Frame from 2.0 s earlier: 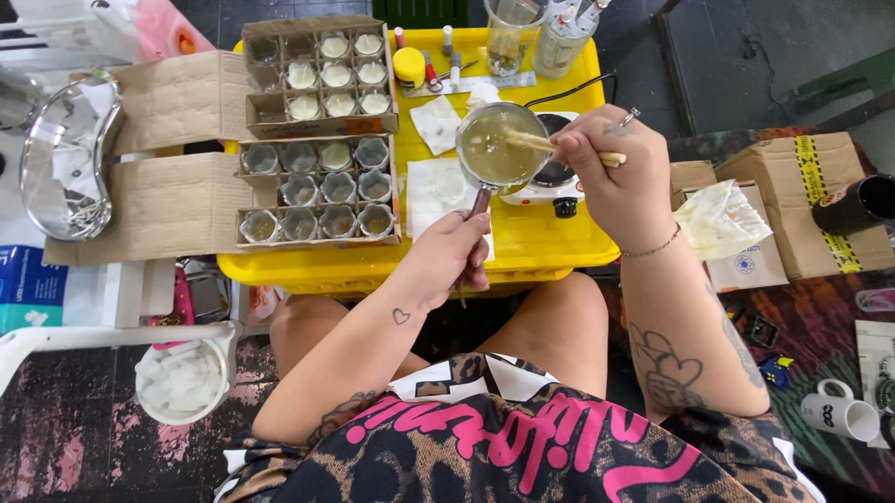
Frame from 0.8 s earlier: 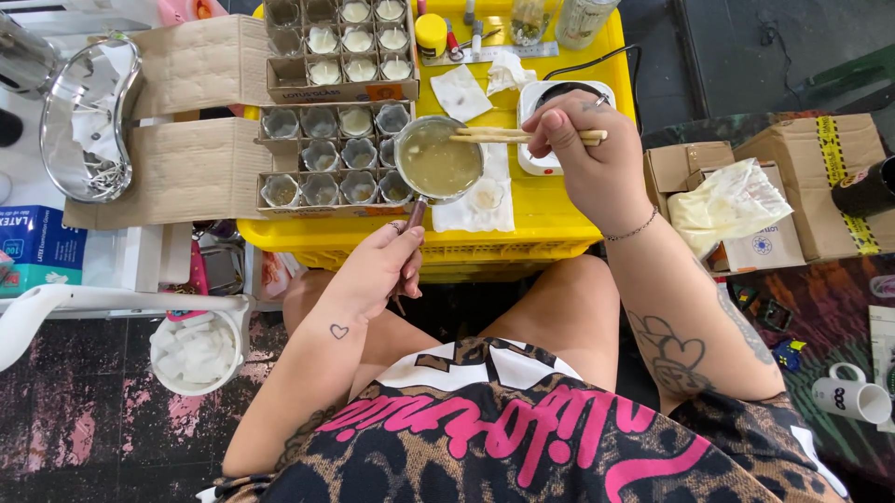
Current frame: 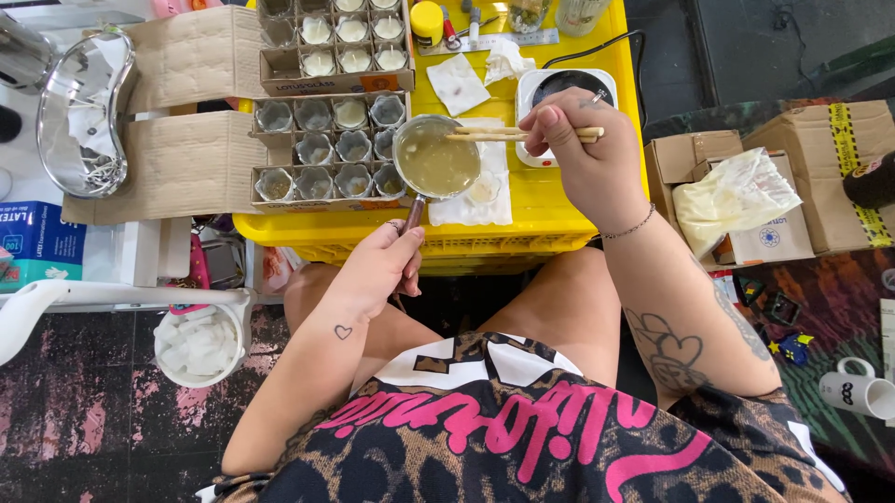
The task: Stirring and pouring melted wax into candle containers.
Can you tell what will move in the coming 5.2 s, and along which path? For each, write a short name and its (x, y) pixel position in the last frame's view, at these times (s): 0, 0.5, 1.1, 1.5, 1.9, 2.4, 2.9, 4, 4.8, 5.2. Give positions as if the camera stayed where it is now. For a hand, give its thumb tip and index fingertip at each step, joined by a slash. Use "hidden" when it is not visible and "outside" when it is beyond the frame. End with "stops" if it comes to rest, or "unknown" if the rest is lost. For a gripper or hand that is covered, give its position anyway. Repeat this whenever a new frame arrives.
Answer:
small steel saucepan with brown handle: (436, 159) (436, 158) (438, 144) (433, 124) (435, 119) (434, 113) (439, 109) (596, 89) (579, 92) (577, 94)
pair of wooden chopsticks: (524, 134) (525, 134) (530, 126) (529, 117) (531, 116) (534, 117) (547, 109) (674, 83) (635, 85) (624, 94)
left hand: (419, 229)/(419, 245) (421, 227)/(421, 240) (416, 214)/(412, 230) (422, 192)/(418, 208) (424, 189)/(424, 202) (420, 187)/(420, 199) (414, 184)/(413, 198) (578, 151)/(573, 165) (575, 156)/(566, 175) (580, 159)/(575, 174)
right hand: (546, 109)/(532, 138) (548, 108)/(534, 140) (558, 99)/(541, 131) (551, 90)/(537, 120) (551, 90)/(535, 116) (553, 90)/(539, 119) (579, 79)/(561, 116) (677, 50)/(672, 82) (633, 63)/(632, 95) (621, 75)/(627, 95)

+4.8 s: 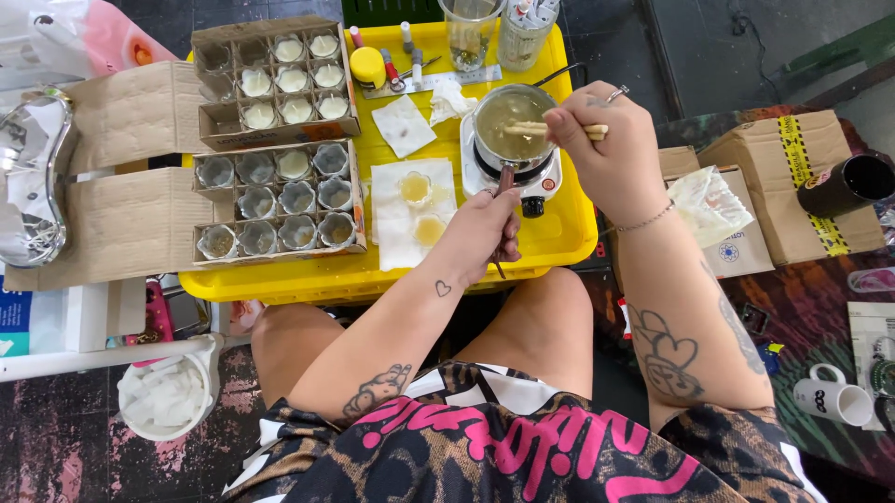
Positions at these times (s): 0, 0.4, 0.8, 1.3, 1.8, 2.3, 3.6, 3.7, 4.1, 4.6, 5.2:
pair of wooden chopsticks: (555, 130) (546, 139) (557, 151) (542, 146) (542, 139) (553, 135) (536, 155) (538, 141) (535, 138) (587, 130) (586, 139)
left hand: (518, 192)/(513, 210) (524, 194)/(522, 208) (526, 194)/(526, 209) (528, 191)/(527, 210) (529, 186)/(535, 200) (531, 189)/(535, 204) (511, 205)/(523, 214) (511, 207)/(523, 212) (515, 206)/(525, 213) (513, 203)/(524, 218) (382, 225)/(398, 177)
right hand: (548, 111)/(556, 138) (539, 122)/(551, 138) (548, 127)/(555, 153) (528, 132)/(541, 143) (533, 125)/(548, 138) (545, 117)/(555, 132) (528, 135)/(538, 153) (530, 123)/(543, 140) (527, 119)/(537, 133) (608, 86)/(595, 117) (621, 110)/(590, 141)

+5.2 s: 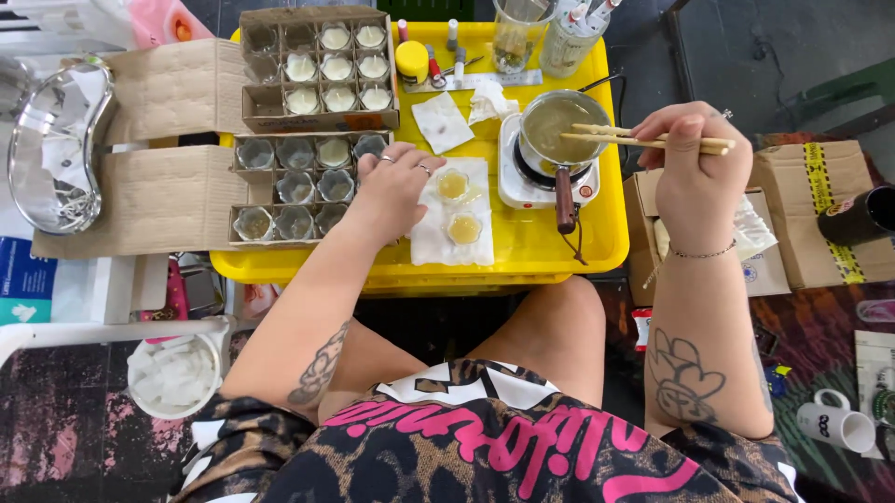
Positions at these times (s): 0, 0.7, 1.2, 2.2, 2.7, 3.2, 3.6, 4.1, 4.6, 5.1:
pair of wooden chopsticks: (646, 138) (663, 140) (669, 138) (721, 124) (744, 84) (696, 81) (704, 79) (705, 79) (703, 70) (709, 61)
small scalloped candle glass: (452, 184) (457, 188) (455, 177) (566, 104) (571, 114) (576, 116) stops
left hand: (418, 210)/(440, 164) (445, 212)/(460, 179) (451, 204)/(455, 166) (562, 136)/(557, 86) (569, 147)/(562, 98) (577, 145)/(566, 97) (581, 148)/(571, 101) stops
right hand: (689, 111)/(646, 140) (717, 122)/(668, 148) (724, 122)/(674, 147) (794, 91)/(733, 128) (820, 28)/(768, 62) (729, 23)/(705, 63) (744, 22)/(718, 60) (744, 22)/(715, 62) (746, 9)/(707, 56) outside/(717, 36)

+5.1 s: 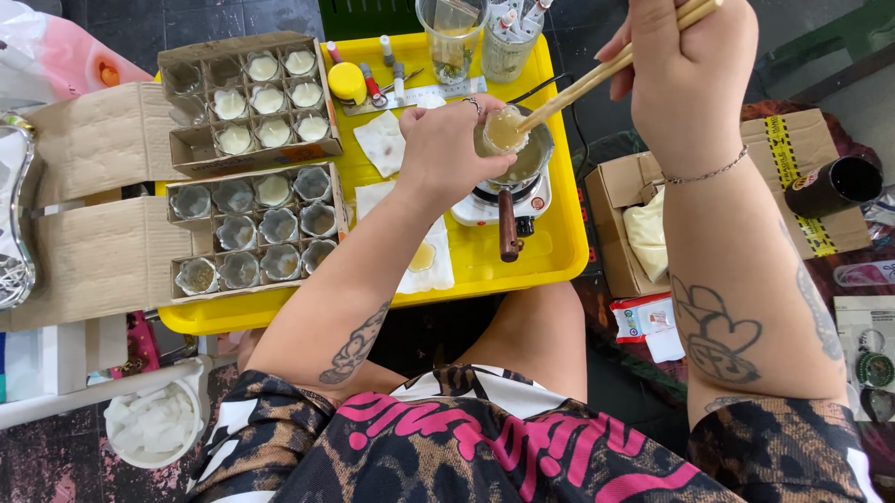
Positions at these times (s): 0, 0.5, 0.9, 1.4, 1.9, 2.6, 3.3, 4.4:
pair of wooden chopsticks: (617, 64) (603, 66) (601, 59) (588, 67) (585, 72) (606, 77) (609, 126) (605, 136)
small scalloped candle glass: (503, 131) (504, 133) (502, 131) (499, 128) (499, 129) (492, 129) (490, 124) (489, 118)
left hand: (511, 163)/(500, 113) (510, 164)/(501, 118) (510, 162)/(500, 116) (507, 162)/(496, 111) (506, 161)/(496, 112) (494, 154)/(492, 115) (467, 140)/(481, 118) (469, 135)/(496, 88)
right hand: outside/(622, 36) outside/(600, 52) outside/(600, 39) (603, 0)/(582, 36) (595, 16)/(579, 56) (637, 24)/(607, 72) (690, 91)/(652, 121) (691, 122)/(655, 136)

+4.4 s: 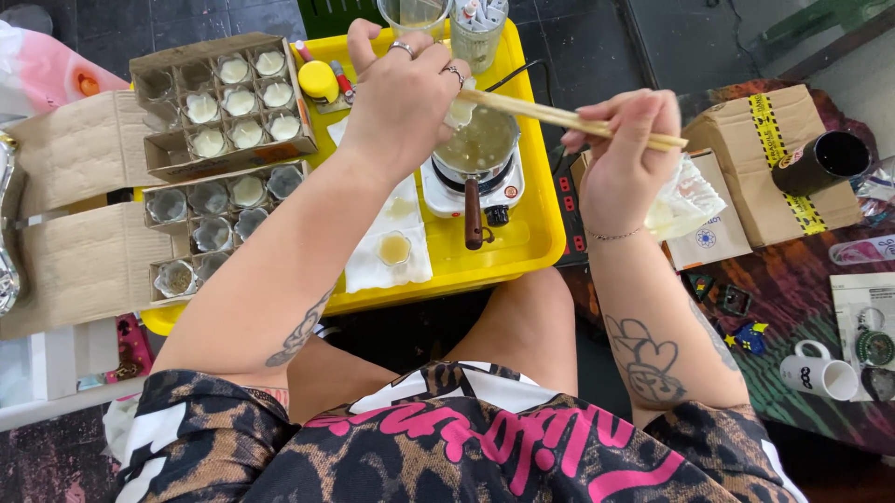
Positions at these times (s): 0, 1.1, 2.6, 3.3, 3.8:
pair of wooden chopsticks: (571, 119) (557, 145) (539, 162) (562, 153) (545, 171)
left hand: (438, 125)/(460, 75) (441, 83)/(455, 84) (437, 96)/(462, 75) (445, 78)/(455, 84) (433, 87)/(450, 82)
right hand: (654, 100)/(621, 116) (605, 150)/(579, 155) (574, 192)/(566, 192) (625, 143)/(584, 158) (581, 194)/(571, 195)

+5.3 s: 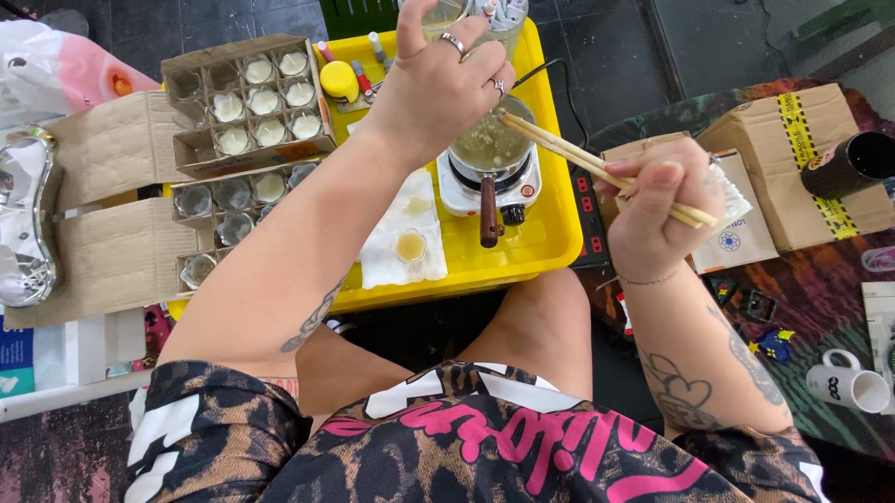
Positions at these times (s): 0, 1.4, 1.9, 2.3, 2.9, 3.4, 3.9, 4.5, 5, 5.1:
pair of wooden chopsticks: (604, 169) (569, 188) (581, 175) (587, 160) (585, 162) (552, 196) (555, 181) (579, 182) (566, 175) (573, 180)
left hand: (472, 78)/(487, 78) (467, 103)/(483, 79) (462, 95)/(479, 79) (464, 98)/(476, 92) (465, 83)/(478, 78) (449, 103)/(467, 87) (463, 84)/(470, 96) (467, 91)/(465, 107) stops
right hand: (669, 168)/(635, 178) (617, 220)/(597, 218) (637, 208)/(613, 204) (676, 163)/(635, 177) (673, 194)/(632, 196) (581, 250)/(581, 236) (596, 205)/(580, 207) (623, 199)/(606, 207) (603, 185)/(585, 192) (621, 191)/(599, 199)

